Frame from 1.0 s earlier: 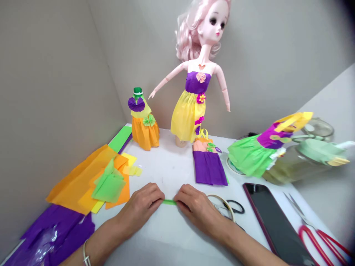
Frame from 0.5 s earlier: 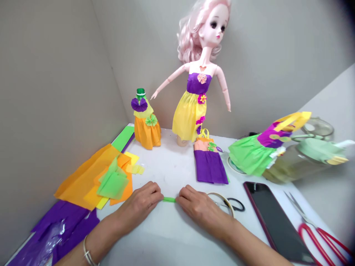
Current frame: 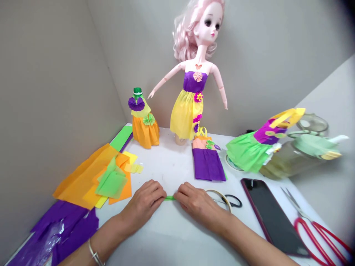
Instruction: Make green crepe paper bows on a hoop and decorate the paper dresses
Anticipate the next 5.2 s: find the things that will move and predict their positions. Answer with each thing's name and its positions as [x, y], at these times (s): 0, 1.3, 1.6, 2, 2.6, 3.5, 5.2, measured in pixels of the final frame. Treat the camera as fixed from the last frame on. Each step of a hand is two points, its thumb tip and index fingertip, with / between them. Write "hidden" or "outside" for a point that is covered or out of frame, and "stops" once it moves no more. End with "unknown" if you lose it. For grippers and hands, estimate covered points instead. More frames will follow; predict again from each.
folded green crepe paper strip: [170, 197] [170, 198] [169, 198] [172, 198] [172, 200] [177, 222] [138, 200]
left hand: [164, 197]/[165, 202] [161, 198]/[163, 204] [160, 200]/[162, 207] [168, 193]/[168, 196] [166, 197]/[167, 198] [171, 224]/[171, 220] [138, 212]/[141, 199]
right hand: [182, 201]/[180, 205] [180, 200]/[182, 205] [182, 203]/[182, 207] [182, 202]/[182, 206] [180, 194]/[179, 198] [181, 230]/[180, 216] outside

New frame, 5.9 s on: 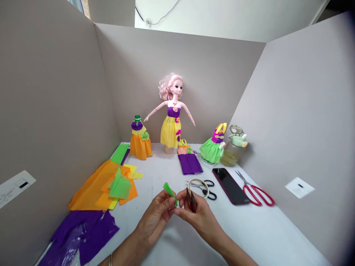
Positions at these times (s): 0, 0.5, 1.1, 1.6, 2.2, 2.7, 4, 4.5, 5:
small red thread snips: [192, 200] [195, 199] [195, 197] [190, 196] [192, 196] [191, 198] [186, 208] stops
left hand: [175, 197]/[174, 195] [175, 197]/[174, 196] [179, 201]/[176, 200] [175, 196]/[172, 188] [176, 198]/[173, 190] [177, 198]/[175, 191] [176, 197]/[175, 195] stops
right hand: [175, 207]/[178, 202] [179, 202]/[182, 204] [181, 200]/[183, 205] [187, 194]/[182, 193] [179, 202]/[182, 201] [180, 201]/[182, 206] [188, 202]/[181, 204] stops

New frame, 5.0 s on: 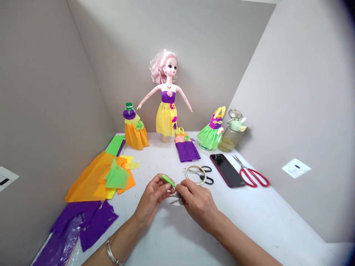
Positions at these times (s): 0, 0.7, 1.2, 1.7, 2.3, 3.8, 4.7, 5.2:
folded green crepe paper strip: [169, 181] [169, 182] [170, 183] [170, 184] [173, 189] [176, 195] [169, 186] [163, 181]
small red thread snips: [182, 197] [186, 194] [184, 193] [186, 191] [187, 184] [185, 187] [190, 182] [179, 184]
left hand: [171, 184]/[169, 184] [171, 184]/[169, 185] [173, 186]/[171, 186] [174, 187]/[172, 187] [175, 189]/[174, 186] [181, 194]/[178, 190] [171, 183]/[169, 181] [165, 179]/[162, 176]
right hand: [184, 190]/[178, 193] [179, 192]/[178, 191] [180, 192]/[177, 192] [179, 190]/[178, 193] [179, 189]/[180, 194] [179, 187]/[179, 193] [182, 182]/[181, 183] [179, 184]/[178, 192]

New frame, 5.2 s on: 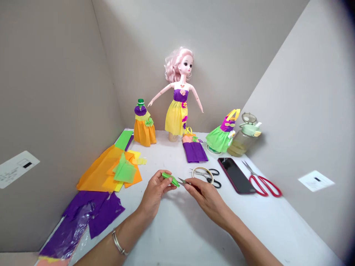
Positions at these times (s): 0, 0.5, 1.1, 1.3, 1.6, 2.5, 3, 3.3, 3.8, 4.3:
folded green crepe paper strip: [171, 180] [170, 179] [172, 181] [172, 181] [172, 181] [172, 181] [172, 182] [174, 183] [178, 188] [178, 188]
left hand: [173, 177]/[170, 175] [172, 176]/[169, 174] [175, 179]/[172, 176] [176, 179]/[172, 176] [176, 180]/[172, 176] [174, 179]/[171, 176] [173, 179]/[171, 177] [177, 181]/[174, 178] [180, 186]/[178, 182] [180, 186]/[179, 182]

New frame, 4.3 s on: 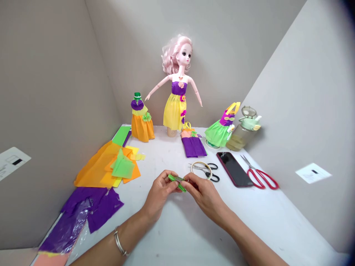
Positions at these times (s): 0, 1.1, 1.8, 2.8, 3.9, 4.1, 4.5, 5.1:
folded green crepe paper strip: [177, 183] [176, 181] [178, 185] [171, 177] [176, 175] [176, 175] [178, 179] [179, 179]
small red thread snips: [186, 182] [189, 185] [187, 185] [190, 175] [185, 197] stops
left hand: [179, 181]/[177, 177] [181, 182]/[178, 178] [185, 184]/[181, 181] [174, 175]/[172, 172] [177, 179]/[174, 169] [175, 181]/[175, 174] [175, 181]/[178, 181] [178, 182]/[178, 182]
right hand: [183, 182]/[186, 189] [181, 184]/[184, 188] [180, 184]/[183, 188] [189, 174]/[189, 181] [187, 179]/[185, 180] stops

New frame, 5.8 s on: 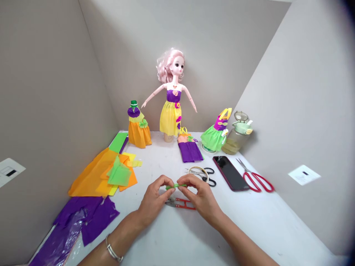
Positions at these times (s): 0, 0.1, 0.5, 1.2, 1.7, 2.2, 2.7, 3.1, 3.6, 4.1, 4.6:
folded green crepe paper strip: [175, 185] [176, 186] [176, 185] [175, 184] [176, 187] [175, 186] [163, 179] [166, 182] [169, 185] [169, 188] [174, 186]
small red thread snips: [181, 203] [181, 203] [181, 203] [181, 203] [181, 203] [181, 203] [182, 203] [185, 181] [182, 188] [182, 184] [180, 186]
left hand: [174, 189]/[174, 189] [174, 189]/[174, 189] [174, 186]/[173, 188] [166, 176]/[173, 180] [177, 190]/[176, 187] [174, 187]/[176, 187] [165, 175]/[165, 178] [168, 179]/[167, 181] [171, 182]/[171, 186] [173, 183]/[172, 187] [174, 185]/[176, 185]
right hand: [180, 186]/[179, 187] [180, 186]/[180, 188] [180, 185]/[181, 187] [182, 181]/[184, 181] [180, 187]/[179, 188] [182, 186]/[181, 185] [189, 202]/[185, 206] [186, 179]/[180, 184] [179, 183]/[177, 195] [182, 179]/[177, 191] [170, 191]/[170, 190]

